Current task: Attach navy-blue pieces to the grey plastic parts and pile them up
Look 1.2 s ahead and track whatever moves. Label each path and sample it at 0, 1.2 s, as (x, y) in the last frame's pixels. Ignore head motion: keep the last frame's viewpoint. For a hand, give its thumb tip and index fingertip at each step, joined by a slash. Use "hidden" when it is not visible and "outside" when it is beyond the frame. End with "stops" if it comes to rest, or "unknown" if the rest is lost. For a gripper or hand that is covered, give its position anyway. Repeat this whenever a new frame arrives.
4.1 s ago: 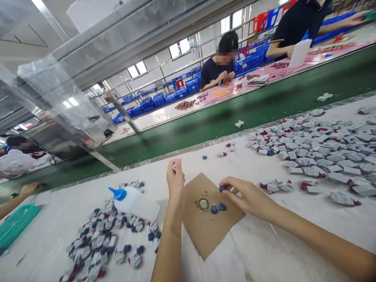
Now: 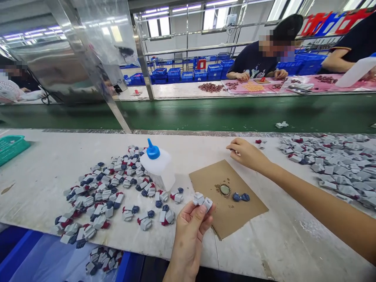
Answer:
grey plastic part: (202, 201) (208, 216)
navy-blue piece: (233, 150) (229, 197)
left hand: (207, 204)/(205, 200) (217, 218)/(210, 215)
right hand: (233, 151)/(226, 150) (231, 199)/(226, 195)

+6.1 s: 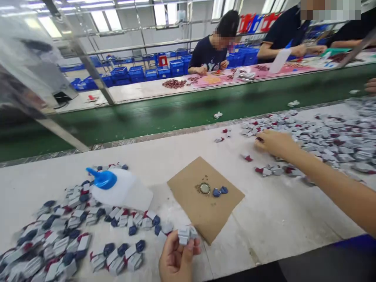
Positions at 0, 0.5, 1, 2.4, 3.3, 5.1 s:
grey plastic part: hidden (183, 237) (183, 238) (194, 239) hidden hidden
navy-blue piece: (259, 139) (212, 183) (201, 188) (201, 230) hidden hidden
grey plastic part: (218, 115) (218, 115) (218, 115) (218, 115) (165, 118) hidden
right hand: (253, 142)/(254, 144) (214, 188)/(207, 184) (203, 189)/(201, 188) (202, 230)/(196, 232) (163, 125)/(164, 120) unknown

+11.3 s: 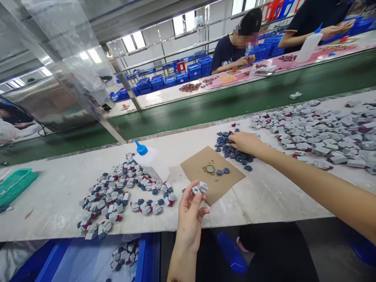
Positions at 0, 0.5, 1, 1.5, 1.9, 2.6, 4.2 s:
grey plastic part: (200, 189) (176, 197) (184, 198) (197, 194) (196, 199) (201, 205) hidden
navy-blue piece: hidden (235, 140) (218, 163) (207, 176) (202, 188) (203, 194) hidden
left hand: (199, 192)/(197, 183) (181, 200)/(176, 196) (190, 198)/(186, 195) (198, 196)/(195, 192) (200, 198)/(194, 196) (203, 204)/(198, 200) (163, 206)/(164, 192)
right hand: (232, 144)/(232, 144) (233, 141)/(231, 139) (218, 165)/(215, 165) (208, 176)/(206, 172) (204, 190)/(203, 187) (207, 198)/(206, 199) (153, 199)/(153, 189)

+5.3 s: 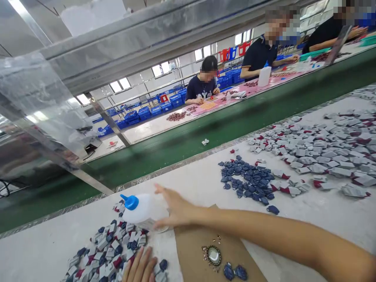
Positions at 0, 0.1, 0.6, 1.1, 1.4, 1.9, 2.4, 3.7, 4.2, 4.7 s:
grey plastic part: (205, 142) (205, 142) (198, 146) (226, 173) (269, 272) outside outside outside outside outside
navy-blue piece: hidden hidden hidden hidden hidden hidden hidden (242, 190) (250, 250) (243, 245)
right hand: (157, 224)/(155, 183) (181, 166)/(182, 151) (197, 147)/(197, 145) (225, 176)/(221, 171) (274, 249)/(250, 223) (268, 202)/(262, 199) (265, 204)/(258, 205) (250, 193)/(245, 193) (255, 256)/(246, 250) (250, 252)/(244, 246)

